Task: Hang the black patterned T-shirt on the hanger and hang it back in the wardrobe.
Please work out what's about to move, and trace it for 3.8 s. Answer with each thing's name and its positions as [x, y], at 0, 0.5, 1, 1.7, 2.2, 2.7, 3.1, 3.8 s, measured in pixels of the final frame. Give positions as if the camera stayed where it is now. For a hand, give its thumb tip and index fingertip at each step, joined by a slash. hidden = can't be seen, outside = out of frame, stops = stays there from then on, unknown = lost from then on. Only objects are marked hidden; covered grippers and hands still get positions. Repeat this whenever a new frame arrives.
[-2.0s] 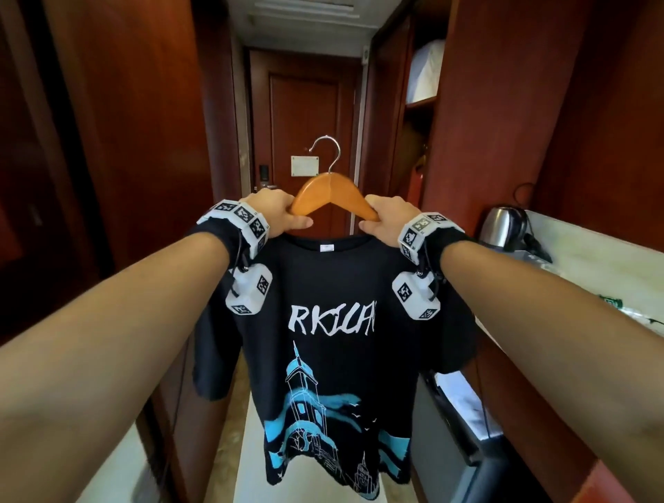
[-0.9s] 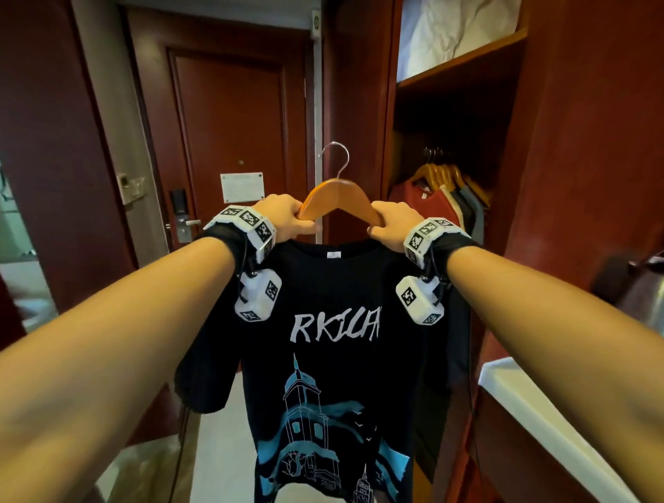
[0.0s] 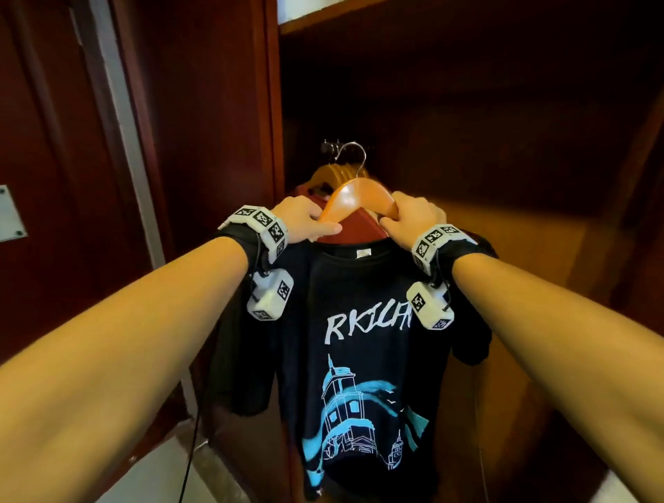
black patterned T-shirt: [361, 353] [426, 323] [462, 327] [462, 311] [433, 285] [423, 265] [421, 241] [420, 243]
wooden hanger: [360, 195] [422, 207] [443, 223] [445, 217] [429, 192] [401, 178] [386, 157] [371, 161]
left hand: [340, 228]/[316, 242] [394, 225]/[380, 233] [417, 218]/[412, 209] [396, 220]/[388, 222] [393, 209]/[382, 212] [384, 194]/[376, 197] [363, 153]/[355, 144] [356, 163]/[348, 160]
right hand: [381, 218]/[392, 212] [445, 221]/[447, 214] [468, 232]/[471, 228] [474, 224]/[476, 224] [433, 207]/[448, 205] [410, 190]/[420, 189] [398, 164]/[407, 165] [374, 172]/[381, 171]

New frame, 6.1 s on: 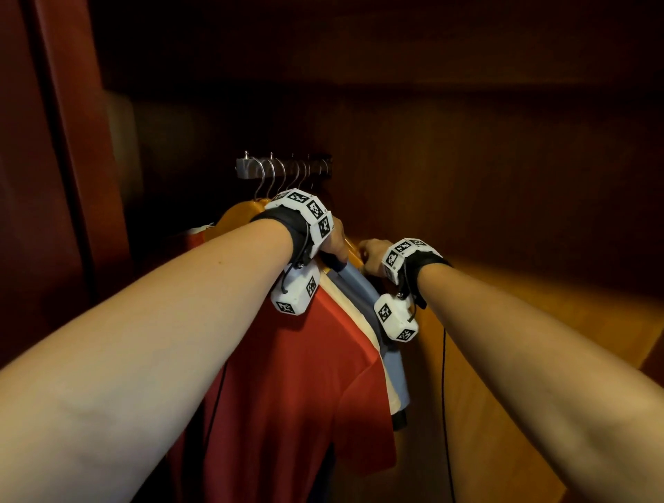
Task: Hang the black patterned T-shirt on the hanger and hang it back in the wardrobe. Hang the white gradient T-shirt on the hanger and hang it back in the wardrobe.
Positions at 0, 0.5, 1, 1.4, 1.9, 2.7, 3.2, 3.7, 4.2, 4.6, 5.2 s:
wooden hanger: [351, 249] [347, 221] [362, 186] [419, 205] [488, 222] hidden hidden hidden hidden hidden hidden
right hand: [360, 273]/[361, 262] [361, 245]/[372, 246] [406, 225]/[422, 227] [475, 248]/[484, 236] [554, 271]/[565, 264] unknown

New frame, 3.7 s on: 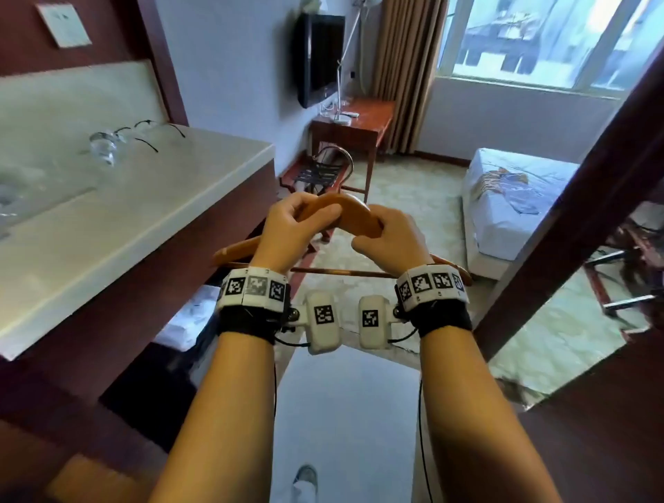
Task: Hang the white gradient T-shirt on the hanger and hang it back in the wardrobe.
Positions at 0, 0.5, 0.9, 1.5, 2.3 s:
wooden hanger: [340, 215] [406, 162] [441, 134] [456, 110] [509, 99]
left hand: [338, 207]/[331, 206] [401, 151]/[399, 154] [439, 127]/[436, 129] [453, 104]/[452, 106] [508, 94]/[507, 96]
right hand: [352, 240]/[355, 230] [410, 182]/[414, 176] [444, 148]/[447, 145] [457, 119]/[459, 117] [508, 103]/[511, 102]

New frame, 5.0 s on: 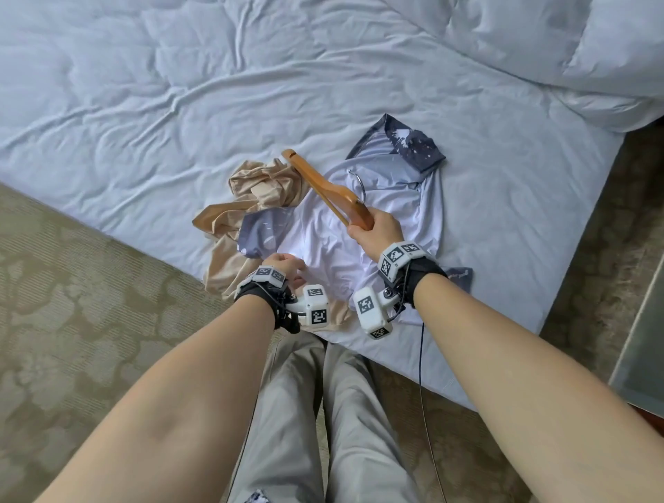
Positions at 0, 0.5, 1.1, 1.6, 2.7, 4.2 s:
wooden hanger: [340, 200] [356, 192] outside hidden hidden hidden
white gradient T-shirt: [348, 228] [377, 225] [482, 157] hidden hidden hidden
left hand: [304, 272]/[299, 264] [329, 218]/[325, 219] outside unknown
right hand: [351, 227]/[351, 220] [360, 224]/[364, 221] outside unknown

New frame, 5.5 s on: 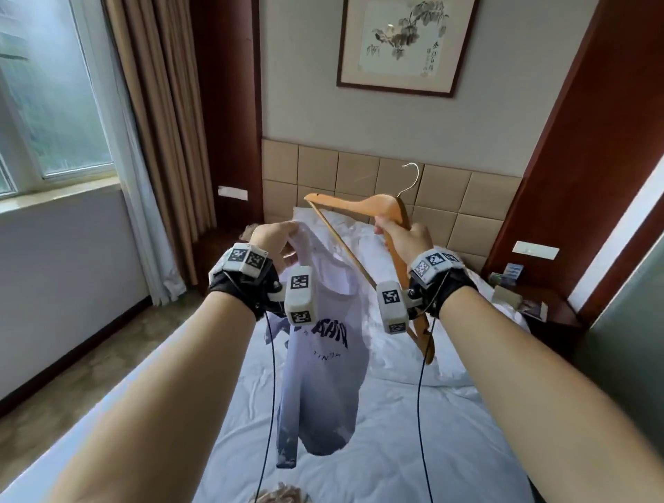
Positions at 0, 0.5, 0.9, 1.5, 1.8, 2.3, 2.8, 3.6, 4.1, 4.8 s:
wooden hanger: [384, 211] [411, 268] [446, 332] [494, 344] [502, 342] [475, 338] [456, 333] [407, 306] [370, 294] [347, 264]
white gradient T-shirt: [324, 342] [298, 381] [331, 401] [389, 403] [401, 421] [445, 428] [439, 389] [393, 376] [344, 357] [342, 328]
left hand: [301, 226]/[300, 229] [312, 270]/[317, 269] [332, 300]/[338, 300] [373, 306]/[377, 299] [399, 315]/[402, 312] [432, 325]/[434, 326] [443, 312]/[448, 305] [436, 292]/[400, 307] [385, 281]/[374, 285] [357, 253]/[338, 260]
right hand: [378, 218]/[377, 235] [431, 249]/[402, 288] [464, 319]/[445, 340] [513, 321]/[496, 348] [520, 318]/[506, 348] [476, 349]/[481, 337] [457, 343]/[458, 326] [399, 312]/[402, 298] [391, 312]/[383, 295] [420, 294]/[422, 301]

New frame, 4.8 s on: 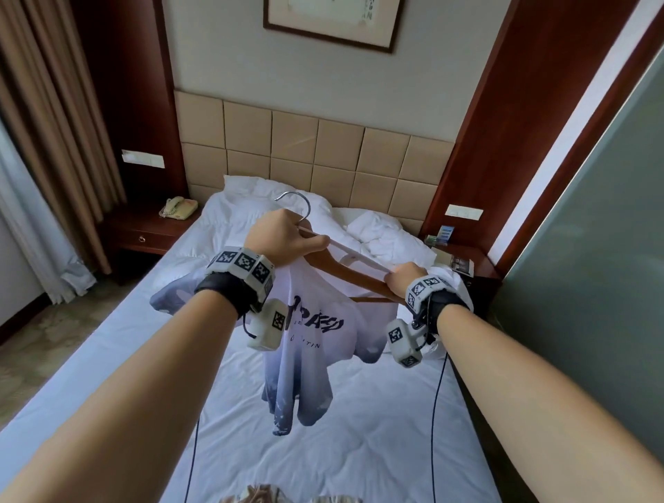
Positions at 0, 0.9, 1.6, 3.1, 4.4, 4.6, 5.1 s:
wooden hanger: [314, 254] [300, 236] [322, 248] [452, 306] [365, 287] [331, 295] [301, 292]
white gradient T-shirt: [311, 327] [312, 335] [320, 334] [428, 394] [331, 378] [317, 391] [300, 407]
left hand: [325, 240]/[304, 251] [311, 227]/[287, 241] [337, 230]/[305, 245] [336, 323]/[334, 330] [241, 299]/[245, 309] [300, 286]/[299, 289] [305, 276]/[279, 301]
right hand: [391, 277]/[392, 284] [413, 268]/[411, 265] [355, 247]/[349, 264] [460, 322]/[466, 312] [375, 307]/[385, 288] [343, 317]/[351, 293] [343, 312]/[345, 328]

